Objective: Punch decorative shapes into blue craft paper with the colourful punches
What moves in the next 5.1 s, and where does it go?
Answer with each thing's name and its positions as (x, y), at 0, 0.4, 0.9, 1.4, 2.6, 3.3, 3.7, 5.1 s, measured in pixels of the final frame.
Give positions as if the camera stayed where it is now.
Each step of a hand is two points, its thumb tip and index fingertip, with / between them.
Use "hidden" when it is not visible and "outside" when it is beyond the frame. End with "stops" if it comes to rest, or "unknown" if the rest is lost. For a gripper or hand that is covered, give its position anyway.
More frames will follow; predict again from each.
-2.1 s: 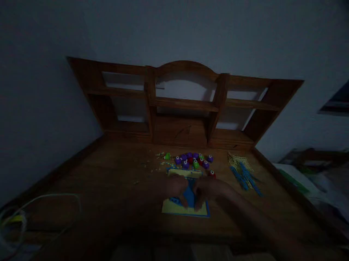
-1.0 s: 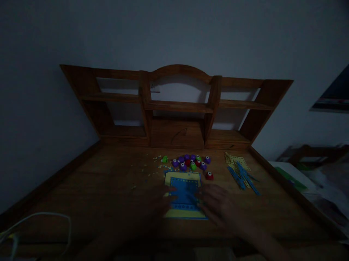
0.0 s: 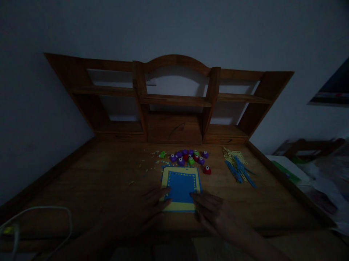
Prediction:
left hand: (159, 216)/(172, 203) (152, 219)/(165, 206) (165, 189)/(170, 187) (167, 201)/(172, 183) (166, 201)/(172, 183) (166, 201)/(172, 182) (165, 201)/(172, 184) (169, 204)/(173, 184)
right hand: (203, 214)/(191, 203) (204, 214)/(194, 210) (188, 199)/(185, 193) (165, 207)/(165, 202) (169, 206)/(168, 199) (167, 206)/(167, 205) (169, 206)/(169, 204) (175, 209)/(172, 204)

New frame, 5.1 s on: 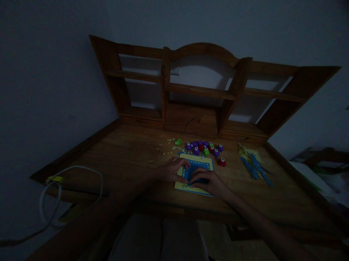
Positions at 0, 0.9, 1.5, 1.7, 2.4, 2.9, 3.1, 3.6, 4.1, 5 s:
torn blue punched paper strip: (186, 181) (187, 186) (190, 187) (194, 191) (196, 190) (196, 192) (197, 193) (201, 195) (201, 196) (256, 164)
left hand: (186, 184)/(190, 168) (186, 184)/(190, 168) (187, 184)/(190, 169) (187, 183)/(190, 168) (193, 185)/(190, 169) (198, 185)/(191, 170) (198, 185)/(191, 169) (198, 185)/(191, 170) (198, 185)/(191, 170) (199, 190)/(197, 170)
right hand: (193, 188)/(190, 184) (194, 188)/(192, 186) (198, 188)/(196, 187) (201, 192)/(199, 189) (204, 191)/(201, 189) (206, 191)/(203, 190) (207, 193)/(203, 187) (211, 193)/(206, 188) (214, 194)/(209, 190) (271, 172)/(267, 168)

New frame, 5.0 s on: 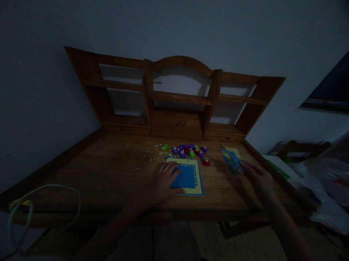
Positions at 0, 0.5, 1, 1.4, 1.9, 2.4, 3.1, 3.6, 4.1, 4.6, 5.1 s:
blue punched paper sheet: (185, 176) (184, 171) (199, 193) (199, 192) (197, 191) (195, 169) (180, 173) stops
left hand: (184, 191)/(182, 172) (183, 179)/(187, 177) (189, 183)/(186, 173) (185, 181)/(184, 180) (183, 180)/(181, 175) (176, 166)/(176, 153) (172, 185)/(174, 182) (177, 185)/(174, 183) (177, 181)/(174, 182) (179, 187)/(176, 177) (182, 186)/(177, 177)
right hand: (244, 166)/(241, 163) (247, 166)/(247, 162) (204, 190)/(203, 192) (205, 185)/(203, 190) (202, 185)/(202, 192) (213, 175)/(206, 169) (191, 191)/(186, 175) (185, 185)/(186, 184) stops

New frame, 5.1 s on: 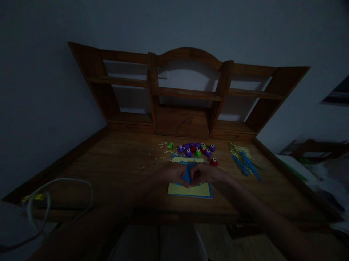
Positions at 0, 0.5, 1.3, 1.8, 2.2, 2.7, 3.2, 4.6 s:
left hand: (189, 187)/(183, 177) (185, 188)/(182, 177) (176, 201)/(186, 186) (185, 207)/(188, 183) (180, 206)/(184, 182) (179, 206)/(179, 182) (197, 212)/(195, 191) (176, 203)/(182, 187)
right hand: (192, 187)/(193, 183) (194, 187)/(197, 175) (202, 201)/(192, 188) (199, 198)/(190, 183) (201, 195)/(191, 181) (202, 200)/(196, 184) (205, 198)/(197, 186) (202, 201)/(191, 188)

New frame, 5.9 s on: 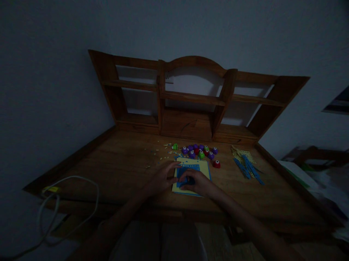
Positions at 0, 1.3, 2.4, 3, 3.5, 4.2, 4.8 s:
right hand: (182, 189)/(181, 183) (180, 189)/(179, 185) (180, 188)/(179, 188) (182, 188)/(180, 187) (184, 190)/(182, 189) (189, 192)/(185, 188) (193, 193)/(188, 189)

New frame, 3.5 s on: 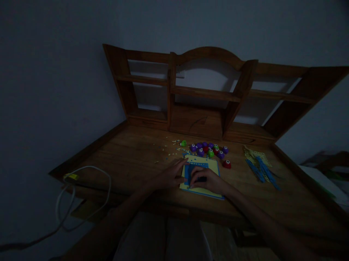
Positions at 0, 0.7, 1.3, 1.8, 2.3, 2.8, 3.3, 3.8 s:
torn blue punched paper strip: hidden (191, 188) (195, 190) (192, 187) (192, 184) (193, 186) (199, 190) (198, 185)
right hand: (193, 188)/(191, 187) (198, 191)/(193, 186) (202, 192)/(197, 188) (203, 191)/(197, 181) (199, 190)/(197, 186) (203, 190)/(197, 181) (209, 194)/(204, 189) (211, 194)/(208, 189)

